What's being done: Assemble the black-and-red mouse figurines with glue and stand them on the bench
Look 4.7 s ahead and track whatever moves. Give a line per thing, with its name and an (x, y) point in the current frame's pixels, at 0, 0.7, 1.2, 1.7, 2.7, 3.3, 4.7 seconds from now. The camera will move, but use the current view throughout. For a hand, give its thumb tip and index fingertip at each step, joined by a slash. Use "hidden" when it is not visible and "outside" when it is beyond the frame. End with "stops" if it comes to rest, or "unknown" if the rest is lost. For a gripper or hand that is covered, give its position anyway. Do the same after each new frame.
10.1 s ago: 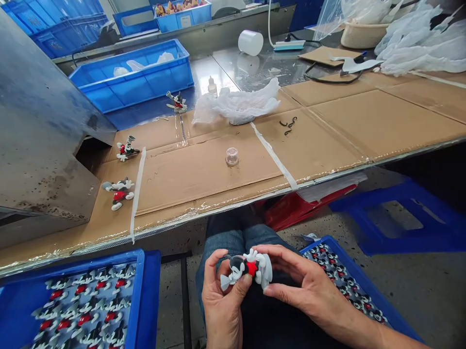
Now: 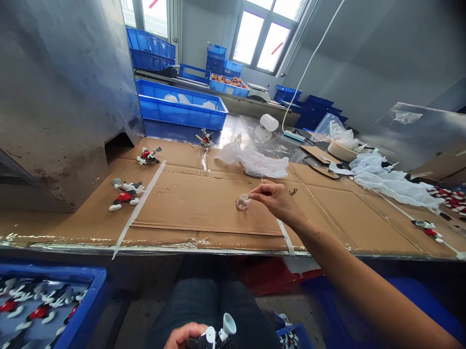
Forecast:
tiny black nose piece: (248, 197) (266, 203) (242, 346) hidden hidden hidden hidden
right hand: (247, 191)/(249, 197) (266, 200)/(268, 206) (243, 334)/outside (238, 342)/outside (236, 343)/outside outside (243, 318)/outside

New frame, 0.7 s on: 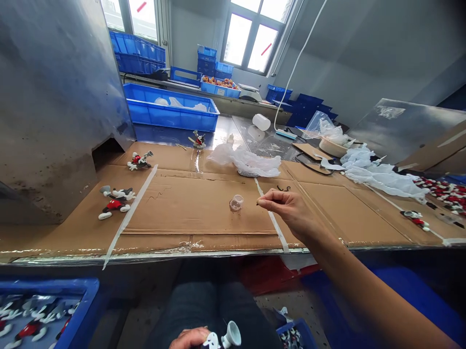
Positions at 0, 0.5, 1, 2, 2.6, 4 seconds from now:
tiny black nose piece: (257, 204) outside hidden hidden hidden hidden
right hand: (256, 200)/(259, 206) (236, 338)/outside (232, 346)/outside (231, 347)/outside outside (237, 321)/outside

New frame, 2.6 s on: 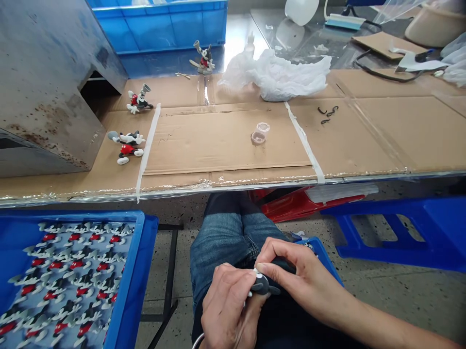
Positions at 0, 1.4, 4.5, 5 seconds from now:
black-and-red mouse figurine with megaphone and base: (259, 284) (248, 278) hidden (236, 262)
curved black tail piece: (322, 111) (322, 111) (337, 164) (276, 240)
left hand: (259, 284)/(261, 277) (257, 275)/(239, 262) unknown
right hand: (257, 260)/(263, 276) (262, 238)/(256, 265) (354, 153)/(330, 162) (285, 240)/(276, 236)

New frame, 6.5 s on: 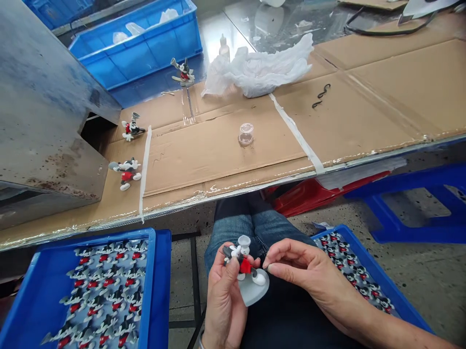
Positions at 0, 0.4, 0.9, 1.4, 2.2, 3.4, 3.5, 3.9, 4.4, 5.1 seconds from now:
black-and-red mouse figurine with megaphone and base: (245, 267) (242, 259) (251, 267) (247, 268) (245, 263) (253, 274) (254, 274) (255, 275) (254, 276) (251, 275)
curved black tail piece: (266, 269) (261, 280) (262, 269) (258, 265) (258, 261) (262, 274) (262, 276) (263, 277) hidden hidden
left hand: (235, 254)/(231, 246) (236, 249)/(223, 238) (251, 261)/(238, 245) (247, 262)/(237, 249) (245, 262)/(234, 241) (255, 278)/(242, 256) (254, 277)/(241, 256) (257, 281)/(244, 260) (259, 278)/(244, 261) (253, 279)/(235, 261)
right hand: (265, 264)/(269, 262) (262, 276)/(264, 278) (262, 266)/(262, 268) (263, 261)/(263, 268) (260, 261)/(264, 270) (267, 269)/(268, 278) (267, 269)/(270, 278) (266, 271)/(273, 283) (266, 272)/(275, 290) (265, 273)/(266, 283)

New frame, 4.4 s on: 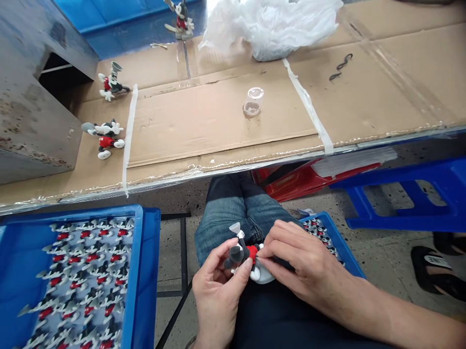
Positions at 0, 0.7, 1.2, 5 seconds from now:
left hand: (255, 256)/(239, 240) (248, 257)/(229, 239) (244, 256)/(226, 238) unknown
right hand: (262, 250)/(269, 267) (262, 251)/(262, 261) (267, 249)/(266, 264) (263, 87)/(269, 93)

